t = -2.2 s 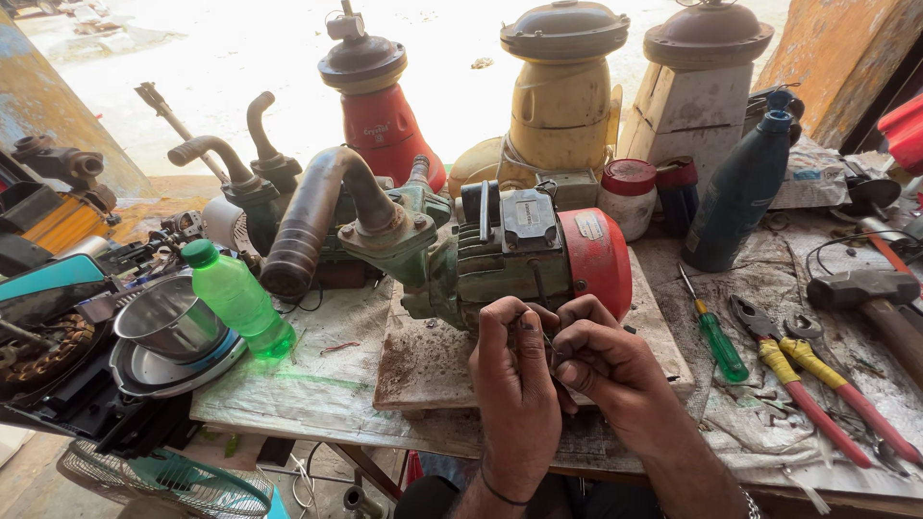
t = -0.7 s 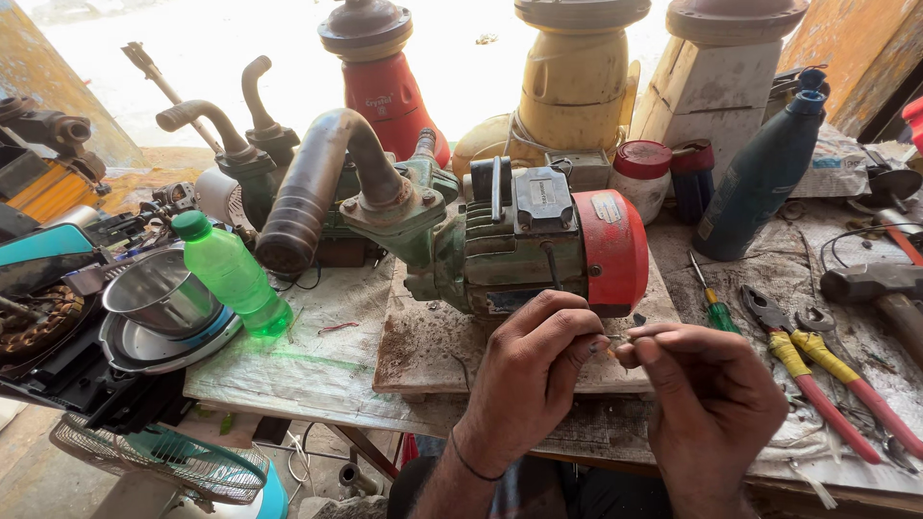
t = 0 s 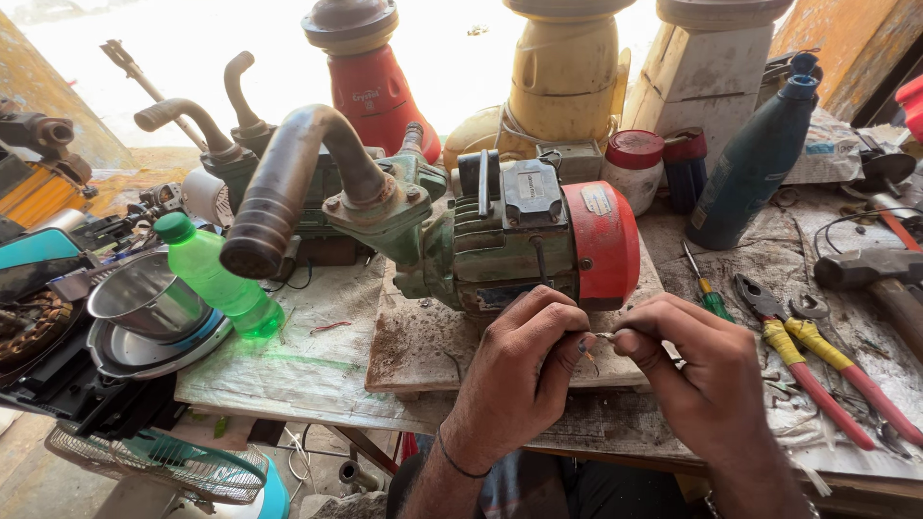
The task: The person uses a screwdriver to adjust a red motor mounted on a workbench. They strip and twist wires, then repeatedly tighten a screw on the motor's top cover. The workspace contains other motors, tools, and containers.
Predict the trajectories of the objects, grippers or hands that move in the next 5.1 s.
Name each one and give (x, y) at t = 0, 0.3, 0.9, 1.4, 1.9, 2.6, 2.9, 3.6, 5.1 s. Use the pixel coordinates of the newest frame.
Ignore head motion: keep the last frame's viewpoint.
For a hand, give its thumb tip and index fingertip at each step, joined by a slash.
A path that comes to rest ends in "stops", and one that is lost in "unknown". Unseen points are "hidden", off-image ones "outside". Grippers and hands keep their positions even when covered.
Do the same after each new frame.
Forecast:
short black cable with bare copper ends: (562, 323) (554, 322) (551, 324) (558, 323) (556, 323) (557, 321) (556, 318) (559, 319) (536, 313)
left hand: (588, 335)/(585, 330) (580, 330)/(575, 330) (574, 325)/(568, 329) (591, 343)/(586, 330) (591, 342)/(586, 334) (578, 338)/(583, 328) (576, 335)/(577, 328) (585, 338)/(584, 331) (518, 267)/(522, 237)
right hand: (622, 333)/(624, 328) (637, 313)/(630, 310) (591, 374)/(597, 344) (607, 360)/(608, 341) (621, 349)/(614, 345) (634, 346)/(624, 339) (620, 340)/(633, 322) (632, 335)/(611, 361) (724, 341)/(744, 325)

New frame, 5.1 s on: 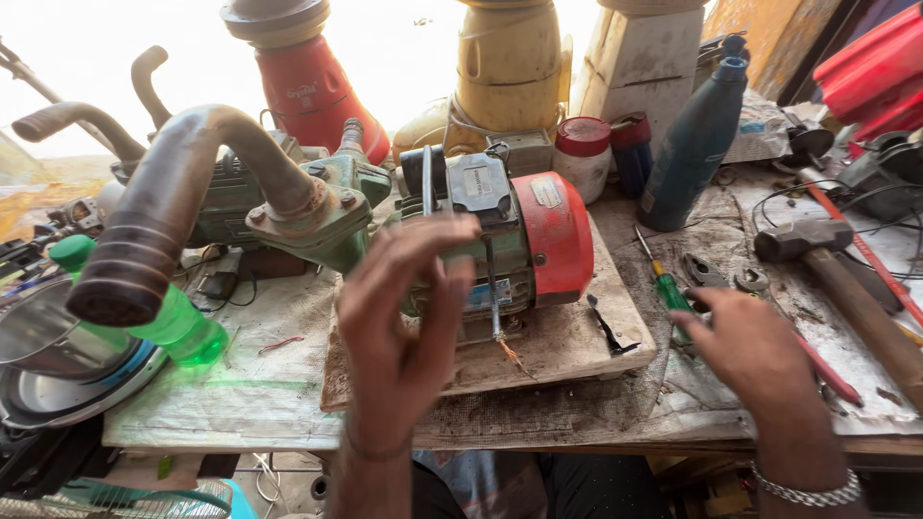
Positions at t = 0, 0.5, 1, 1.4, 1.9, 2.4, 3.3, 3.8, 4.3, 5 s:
green-handled screwdriver: (666, 284) (732, 200) (572, 77) (532, 80) (508, 75) (510, 83) (529, 75) (510, 71) (523, 69) (540, 63)
left hand: (473, 269)/(476, 236) (525, 165)/(533, 170) (494, 195)/(522, 188) (526, 195)/(528, 186) (496, 215)/(522, 164) (505, 222)/(525, 165) (502, 229)/(515, 129) (509, 223)/(511, 124) (514, 221)/(515, 125) (492, 227)/(519, 130)
right hand: (680, 319)/(697, 302) (748, 205)/(749, 186) (579, 57)/outside (527, 73)/outside (495, 67)/outside (497, 71)/outside (508, 59)/outside (495, 69)/outside (508, 57)/outside (529, 56)/outside

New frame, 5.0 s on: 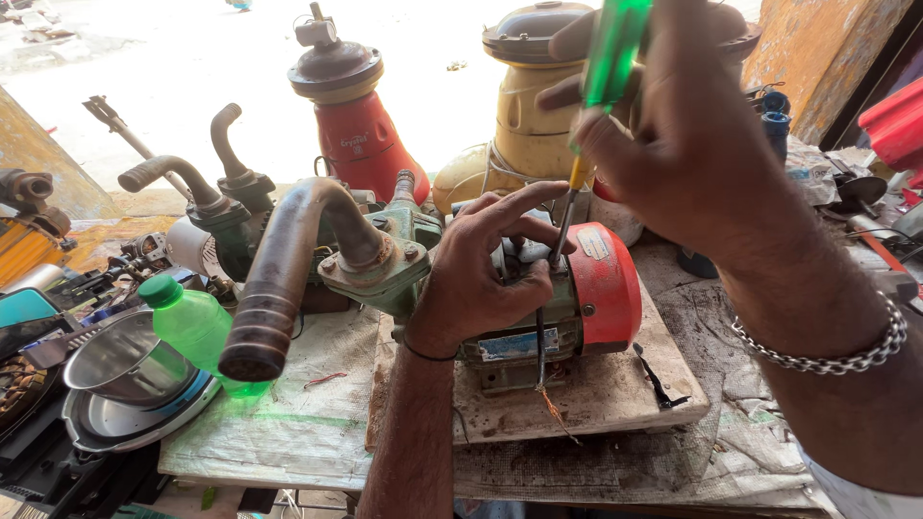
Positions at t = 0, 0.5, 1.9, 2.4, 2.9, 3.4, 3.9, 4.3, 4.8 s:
green-handled screwdriver: (590, 127) (581, 234) (591, 254) (584, 268) (582, 271) (581, 266) (662, 177) (551, 130) (532, 142)
left hand: (534, 272)/(563, 181) (524, 248)/(518, 141) (511, 251)/(515, 148) (511, 252)/(515, 149) (519, 249)/(523, 147) (519, 251)/(524, 148) (506, 241)/(520, 145) (524, 215)/(549, 202) (534, 212)/(550, 221)
right hand: (578, 118)/(595, 7) (551, 259)/(574, 249) (558, 269)/(561, 244) (560, 275)/(558, 241) (569, 280)/(566, 237) (568, 277)/(566, 237) (616, 195)/(629, 111) (537, 120)/outside (501, 139)/(529, 2)

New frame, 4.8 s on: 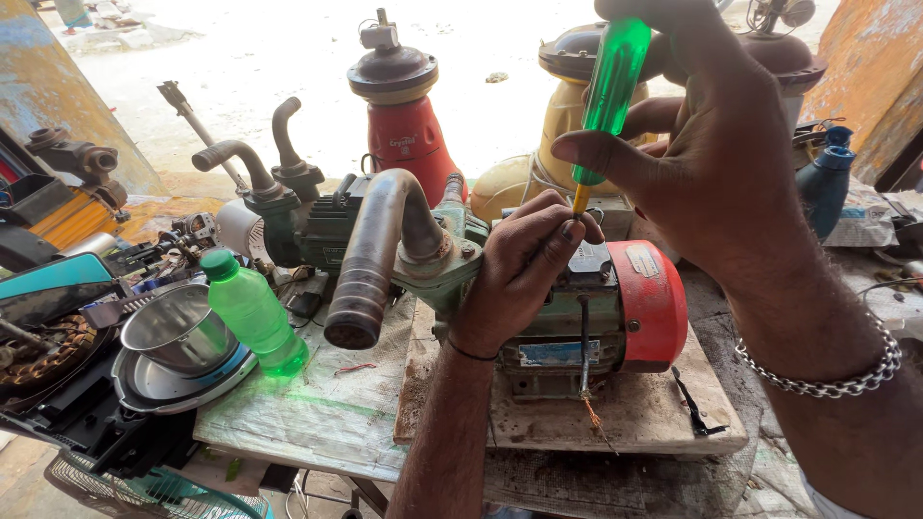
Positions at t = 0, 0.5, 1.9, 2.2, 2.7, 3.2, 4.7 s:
green-handled screwdriver: (593, 156) (589, 150) (592, 150) (586, 150) (579, 155) (575, 148) (566, 150)
left hand: (581, 225)/(595, 236) (576, 231)/(588, 230) (572, 236)/(585, 228) (574, 238)/(587, 227) (570, 238)/(580, 235) (562, 243)/(568, 242) (546, 277)/(561, 211)
right hand: (560, 150)/(608, 20) (570, 146)/(589, 11) (570, 148)/(574, 8) (585, 151)/(580, 7) (571, 159)/(575, 19) (549, 161)/(566, 27) (548, 170)/(556, 26)

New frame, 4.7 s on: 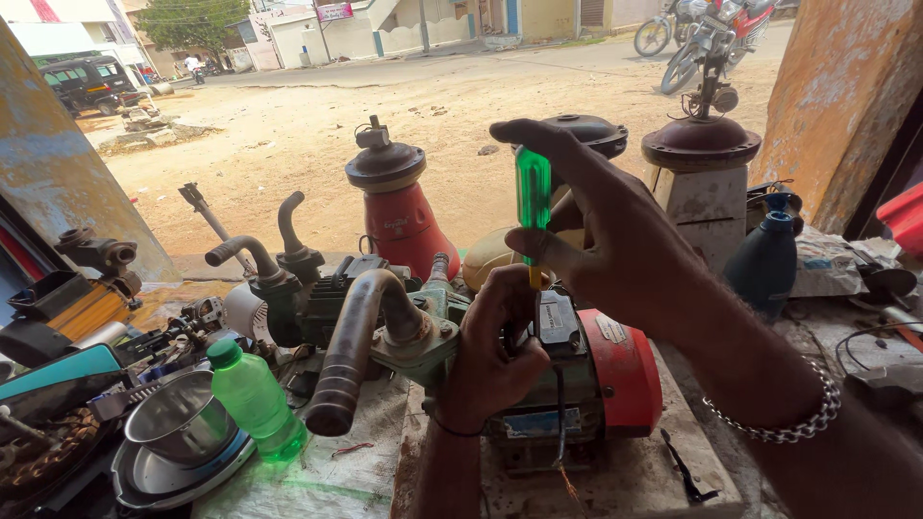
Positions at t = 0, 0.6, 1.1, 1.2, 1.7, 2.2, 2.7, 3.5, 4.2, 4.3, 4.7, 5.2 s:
green-handled screwdriver: (534, 231) (544, 226) (541, 204) (535, 209) (528, 216) (572, 197) (562, 210) stops
left hand: (533, 344)/(540, 281) (539, 326)/(541, 280) (533, 282)/(513, 242) (538, 285)/(516, 243) (542, 298)/(521, 250) (526, 294)/(513, 259) (532, 307)/(506, 264) (554, 291)/(542, 274) (549, 281)/(548, 282) (549, 283)/(551, 282) stops
right hand: (520, 248)/(513, 132) (535, 233)/(534, 106) (533, 201)/(538, 95) (521, 210)/(521, 107) (503, 206)/(506, 110) (559, 192)/(571, 81) (544, 205)/(562, 95) (533, 207)/(543, 113) (525, 200)/(543, 102) (523, 200)/(541, 100) (519, 202)/(537, 104) (526, 205)/(541, 109)

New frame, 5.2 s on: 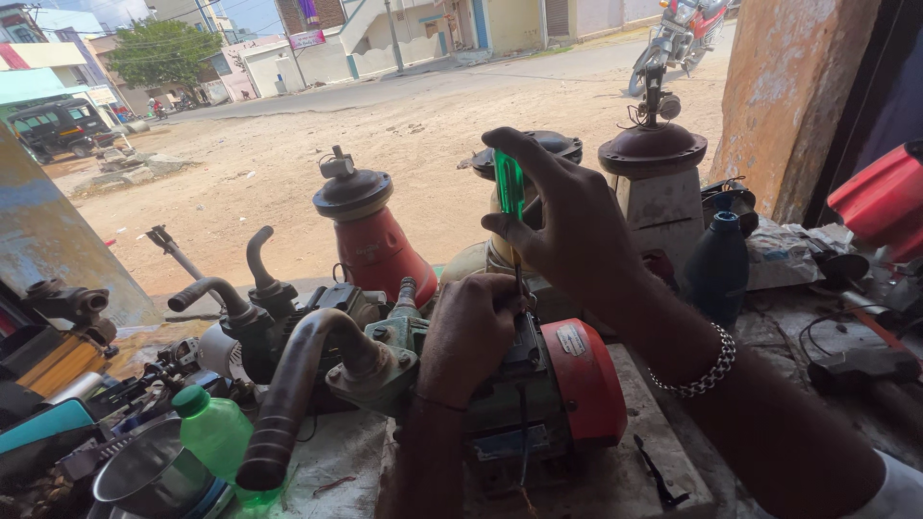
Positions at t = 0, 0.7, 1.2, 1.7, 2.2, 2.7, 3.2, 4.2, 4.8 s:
right hand: (484, 225)/(487, 134) (490, 225)/(485, 139) (493, 226)/(481, 141) (474, 230)/(476, 137) (491, 224)/(494, 135) (475, 229)/(470, 145) (475, 225)/(483, 140) (474, 219)/(486, 140) (494, 142)/(495, 175)

